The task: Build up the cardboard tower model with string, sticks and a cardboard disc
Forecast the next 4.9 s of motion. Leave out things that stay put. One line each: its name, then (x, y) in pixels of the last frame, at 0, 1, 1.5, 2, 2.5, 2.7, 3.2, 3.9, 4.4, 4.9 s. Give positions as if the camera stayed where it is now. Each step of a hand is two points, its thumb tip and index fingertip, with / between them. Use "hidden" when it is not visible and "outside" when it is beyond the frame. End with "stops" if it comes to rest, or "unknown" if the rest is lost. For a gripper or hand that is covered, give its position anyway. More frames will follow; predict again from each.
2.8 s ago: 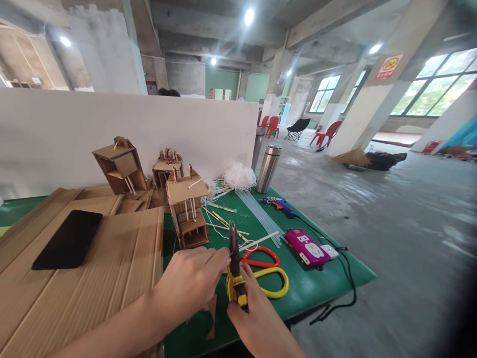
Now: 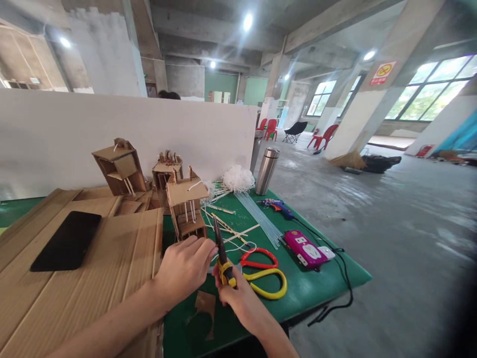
yellow-handled pliers: (224, 263) (227, 267) (230, 273) (230, 274) (229, 272) (229, 273) (230, 272) (227, 268) (225, 264) (226, 260)
short wooden stick: (235, 237) (241, 242) (243, 245) (247, 247) (246, 245) (246, 245) (248, 245) (244, 242) (240, 238) (214, 257)
left hand: (213, 246)/(210, 255) (217, 256)/(217, 260) (221, 264)/(221, 263) (221, 264)/(218, 271) (218, 260)/(218, 269) (218, 260)/(216, 271) (218, 259)/(218, 271) (214, 255)/(216, 266) (214, 253)/(215, 263) (210, 247)/(212, 254)
right hand: (224, 295)/(216, 278) (226, 296)/(215, 277) (223, 301)/(216, 276) (223, 305)/(218, 282) (223, 298)/(222, 278) (225, 301)/(221, 280) (224, 296)/(219, 281) (216, 282)/(213, 274) (215, 279)/(213, 275) (217, 277)/(215, 272)

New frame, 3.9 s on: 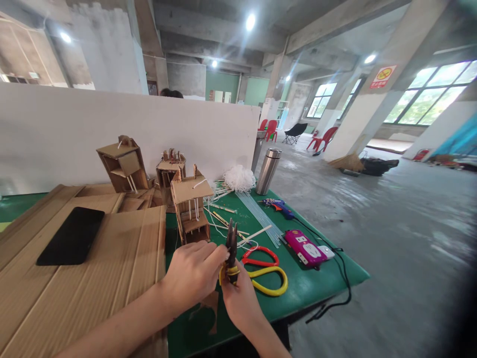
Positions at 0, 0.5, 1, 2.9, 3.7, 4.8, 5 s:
yellow-handled pliers: (231, 264) (229, 260) (230, 256) (242, 249) stops
short wooden stick: (248, 239) (244, 235) (218, 253) hidden hidden hidden hidden
left hand: (219, 251)/(221, 262) (219, 249)/(220, 259) (214, 243)/(216, 251) (219, 258)/(223, 260) (215, 260)/(224, 262) unknown

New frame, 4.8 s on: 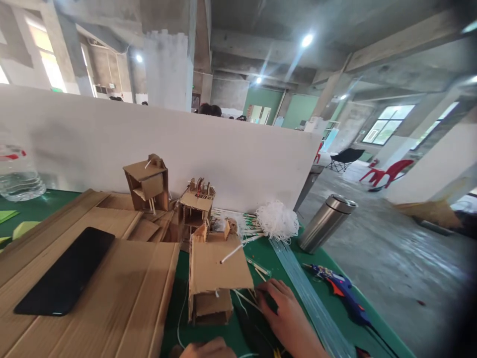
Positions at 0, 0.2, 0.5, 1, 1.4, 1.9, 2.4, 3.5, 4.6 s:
short wooden stick: hidden hidden outside outside (244, 348) (244, 351) (234, 350) (241, 339) hidden
right hand: (261, 292)/(255, 297) (258, 292)/(254, 296) (270, 286)/(266, 290) (269, 289)/(265, 292) (267, 295)/(264, 304) (246, 349)/(247, 353) (249, 350)/(250, 349) (256, 337)/(258, 343) (275, 293)/(277, 297)

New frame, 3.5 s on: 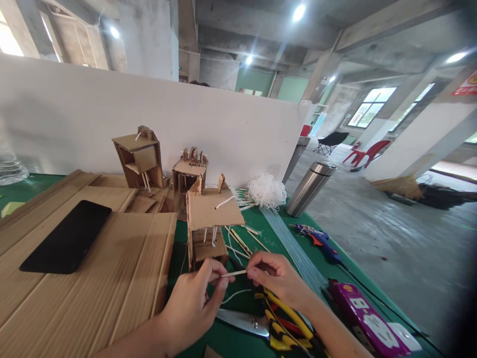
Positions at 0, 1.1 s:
left hand: (224, 279)/(225, 281) (221, 303)/(228, 307)
right hand: (247, 269)/(249, 277) (264, 246)/(265, 250)

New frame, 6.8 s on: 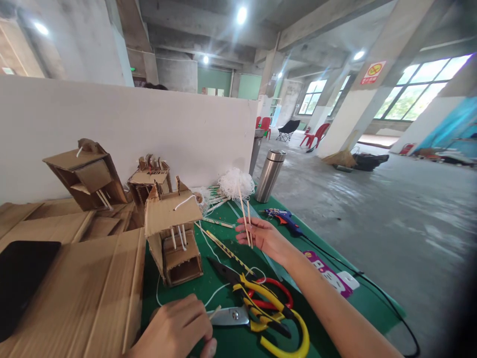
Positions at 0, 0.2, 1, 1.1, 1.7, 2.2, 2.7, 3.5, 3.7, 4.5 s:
yellow-handled pliers: (247, 287) (247, 287) (247, 287) (247, 287) (247, 287) (247, 287) (247, 287) (247, 287) (244, 288) (271, 293)
pair of wooden sticks: (247, 221) (246, 220) (243, 223) (243, 226) (223, 245) (222, 254) stops
cardboard tower model with string: (174, 236) (174, 236) (174, 236) (174, 236) (174, 236) (174, 236) (176, 236) (159, 277) (159, 274) (164, 247)
white string: (213, 293) (213, 293) (213, 293) (213, 293) (213, 293) (213, 293) (213, 293) (210, 289) (210, 288) (201, 311)
left hand: (201, 328)/(204, 346) (201, 329)/(205, 347) (202, 330)/(206, 348) (203, 331)/(204, 350) (205, 338)/outside (147, 194)/(152, 177) (181, 191)/(177, 185) (155, 208)/(155, 200) (155, 209)/(157, 200) (117, 177)/(123, 177)
right hand: (245, 227)/(239, 222) (244, 227)/(241, 224) (240, 225)/(239, 228) (240, 223)/(239, 229) (233, 241)/(232, 242) (231, 243)/(230, 248) (231, 242)/(229, 248) unknown

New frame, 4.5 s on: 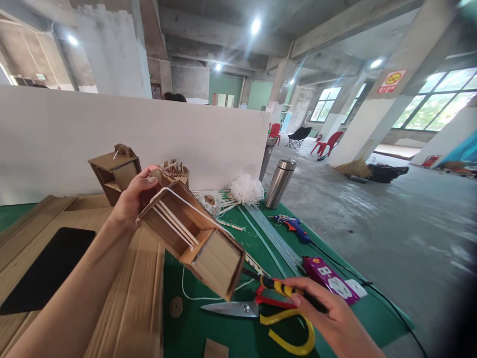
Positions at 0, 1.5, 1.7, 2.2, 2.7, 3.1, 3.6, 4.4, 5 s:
yellow-handled pliers: (282, 287) (257, 238) stops
short wooden stick: hidden (154, 160) (154, 160) (151, 159) (129, 158) (98, 149) (89, 149) (132, 161) (166, 170)
cardboard tower model with string: (191, 239) (183, 226) (183, 226) (179, 224) (152, 228) (122, 217) (116, 220) (148, 238) (178, 244)
white string: (220, 296) (218, 296) (217, 297) (237, 276) (244, 263) (250, 255) (237, 262) (221, 258) (234, 262)
left hand: (161, 179)/(162, 178) (144, 173)/(146, 168) (145, 173)/(147, 168) (140, 173)/(145, 166) (113, 172)/(120, 165) (76, 163)/(84, 158) (67, 164)/(78, 158) (116, 180)/(119, 169) (156, 190)/(157, 180)
right hand: (290, 289)/(279, 285) (245, 261)/(242, 255) (246, 255)/(242, 257) (254, 254)/(246, 255) (267, 247)/(260, 248) (283, 239)/(280, 243) (302, 216)/(299, 222) (208, 200)/(210, 197) (221, 221)/(219, 224)

